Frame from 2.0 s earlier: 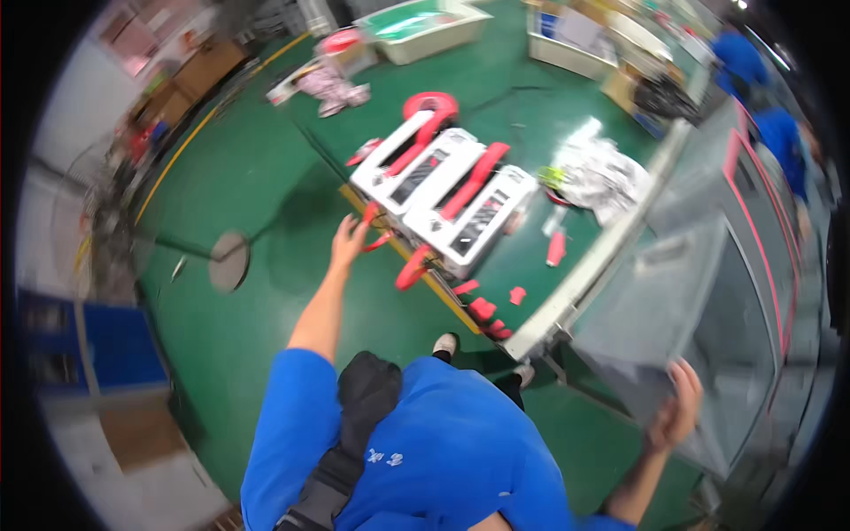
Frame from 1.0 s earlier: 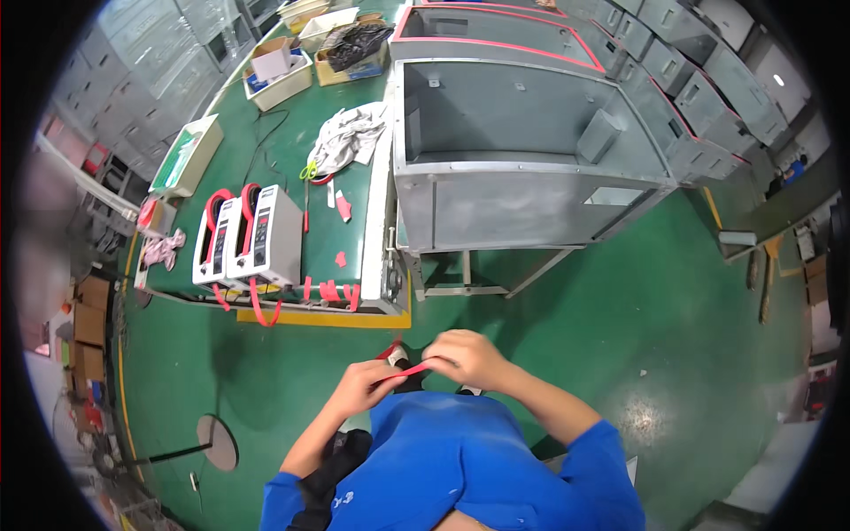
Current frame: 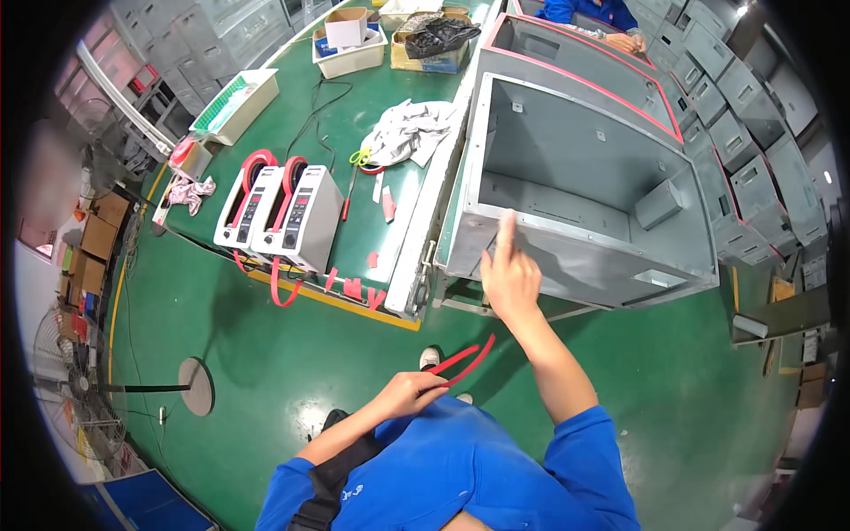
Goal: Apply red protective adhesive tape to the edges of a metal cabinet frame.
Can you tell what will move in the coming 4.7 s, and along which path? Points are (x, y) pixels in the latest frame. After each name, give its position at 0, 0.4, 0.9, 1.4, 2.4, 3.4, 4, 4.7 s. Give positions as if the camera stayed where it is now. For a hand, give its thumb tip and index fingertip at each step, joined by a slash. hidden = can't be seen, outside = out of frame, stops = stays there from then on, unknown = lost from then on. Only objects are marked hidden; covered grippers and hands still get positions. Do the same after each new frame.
red tape strip: (454, 377) (426, 377) (402, 342) (441, 352) (439, 371) (440, 371) (444, 374) (452, 381)
red-handled scraper blade: (388, 203) (388, 203) (381, 223) (506, 247) (511, 243) (496, 235) (501, 226) (492, 251)
left hand: (444, 394)/(446, 385) (418, 397)/(420, 390) (380, 375)/(380, 370) (423, 366)/(424, 358) (420, 386)/(423, 379) (421, 387)/(425, 379) (427, 390)/(430, 383) (442, 391)/(444, 384)
right hand: (487, 254)/(511, 214) (392, 248)/(397, 238) (383, 231)/(386, 225) (502, 249)/(495, 256) (505, 243)/(498, 253) (490, 239)/(490, 250) (513, 227)/(486, 224) (480, 251)/(494, 244)

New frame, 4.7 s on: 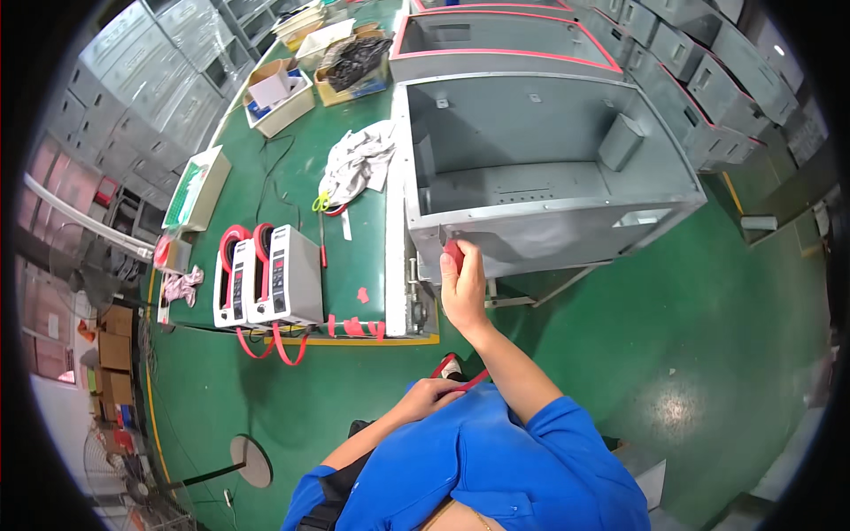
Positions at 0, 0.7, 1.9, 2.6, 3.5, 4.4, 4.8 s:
red tape strip: (467, 384) (469, 371) (522, 349) (547, 349) (554, 353) (512, 366) (442, 370)
red-handled scraper blade: (452, 252) (449, 249) (669, 221) (650, 207) (668, 206) (434, 308) (342, 293)
left hand: (461, 396)/(461, 389) (461, 386)/(461, 380) (507, 373)/(503, 374) (542, 368)/(534, 365) (543, 373)/(539, 371) (504, 386)/(501, 378) (435, 384)/(435, 377)
right hand: (443, 256)/(455, 243) (438, 251)/(454, 245) (674, 215)/(679, 213) (664, 206)/(666, 217) (679, 203)/(677, 215) (433, 316)/(441, 308) (460, 381)/(458, 375)

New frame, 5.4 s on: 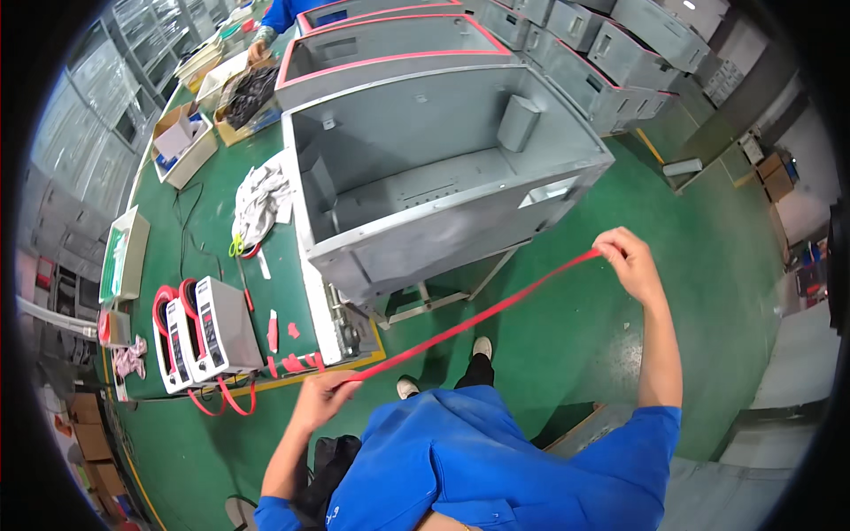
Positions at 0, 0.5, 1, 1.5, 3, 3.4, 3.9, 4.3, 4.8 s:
red tape strip: (478, 319) (508, 205) (468, 163) (450, 174) (497, 190) stops
left hand: (356, 385)/(357, 376) (282, 281)/(286, 283) (167, 314)/(171, 309) (156, 306)/(158, 296) (260, 264)/(259, 270) stops
right hand: (601, 247)/(599, 245) (618, 169)/(620, 173) (594, 134)/(586, 141) (572, 138)/(567, 144) (600, 158)/(601, 161) stops

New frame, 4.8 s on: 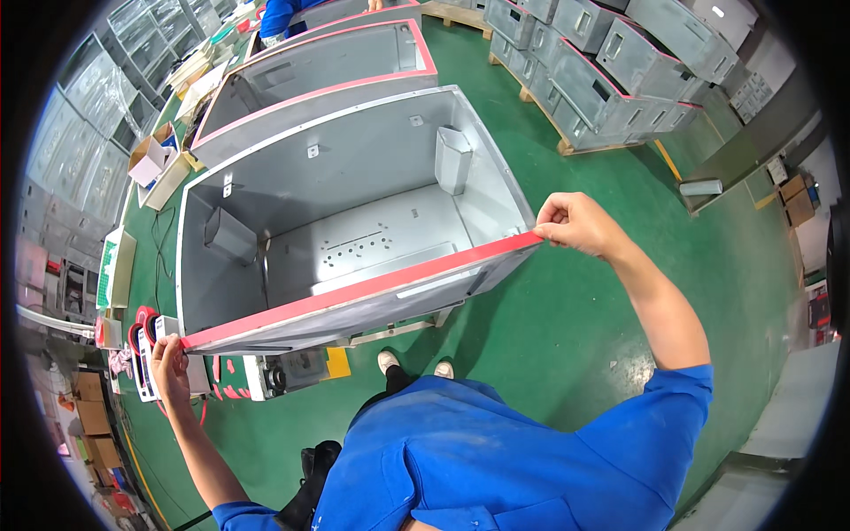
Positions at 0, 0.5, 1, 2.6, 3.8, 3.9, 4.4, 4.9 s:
red tape strip: (361, 289) (362, 299) (361, 299) (356, 297) (312, 307) (312, 307) (300, 309) (295, 307)
left hand: (172, 339)/(170, 341) (174, 343)/(171, 346) (175, 342)/(172, 347) (177, 343)/(174, 351) (187, 340)/(183, 347) (188, 338)/(184, 345) (192, 337)/(187, 344) (192, 333)/(190, 336)
right hand: (538, 228)/(542, 222) (547, 224)/(542, 227) (550, 222)/(543, 226) (546, 228)/(544, 225) (517, 250)/(522, 229) (449, 288)/(441, 261) (383, 309)/(364, 279) (384, 303)/(368, 274)

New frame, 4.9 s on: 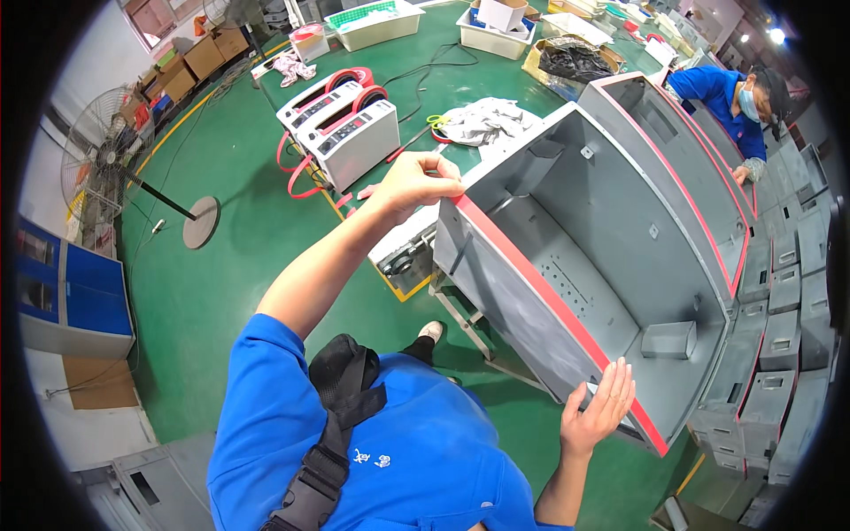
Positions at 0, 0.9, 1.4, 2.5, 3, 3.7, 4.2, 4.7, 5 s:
gray metal cabinet frame: (584, 272) (584, 272) (584, 272) (584, 272) (577, 297) (583, 306) (576, 330) (565, 399) (580, 423)
red tape strip: (563, 313) (564, 314) (556, 309) (675, 219) stops
left hand: (460, 190)/(452, 186) (463, 192)/(452, 189) (449, 181)/(449, 159) (459, 196)/(476, 196) (466, 253)/(477, 258) (487, 240)/(535, 224) (427, 312)/(450, 280) (581, 261)/(626, 290) (589, 353)/(617, 351)
right hand: (591, 383)/(614, 364) (593, 382)/(616, 363) (594, 382)/(616, 363) (639, 429)/(659, 436) (686, 447)/(686, 440) (413, 309)/(457, 353) (427, 381)/(441, 349) (447, 455)/(464, 432) (499, 522)/(517, 499)

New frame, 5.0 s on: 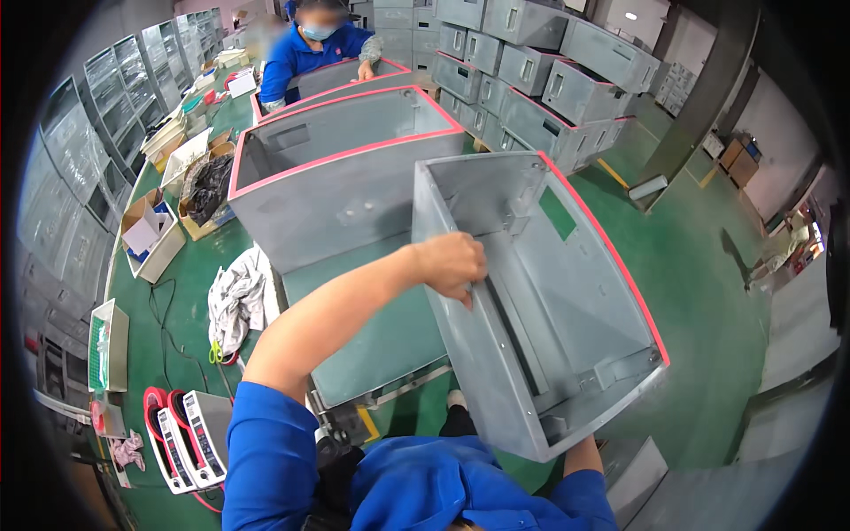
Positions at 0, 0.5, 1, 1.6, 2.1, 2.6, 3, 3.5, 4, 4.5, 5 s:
gray metal cabinet frame: (531, 305) (483, 312) (412, 294) (410, 274) stops
red tape strip: (211, 503) (211, 503) (211, 503) (211, 503) (240, 508) (294, 501) (358, 466) (477, 345) (467, 323) (469, 302) (466, 300)
left hand: (463, 305)/(469, 278) (479, 396)/(466, 378) (492, 351)/(469, 350) (196, 470)/(185, 473) (222, 510)/(233, 514) (286, 495)/(288, 499) (340, 477)/(341, 472) (311, 431)/(310, 432) (268, 411)/(268, 413) (262, 384)/(258, 389) (249, 383)/(248, 387)
right hand: (610, 385)/(591, 370) (629, 326)/(609, 321) (541, 259)/(524, 264) (485, 262)/(477, 265) (526, 311)/(515, 311) (304, 491)/(293, 473) (404, 439)/(409, 434) (589, 273)/(587, 271) (599, 249)/(598, 248) (596, 230)/(596, 230) (583, 232)/(583, 234)

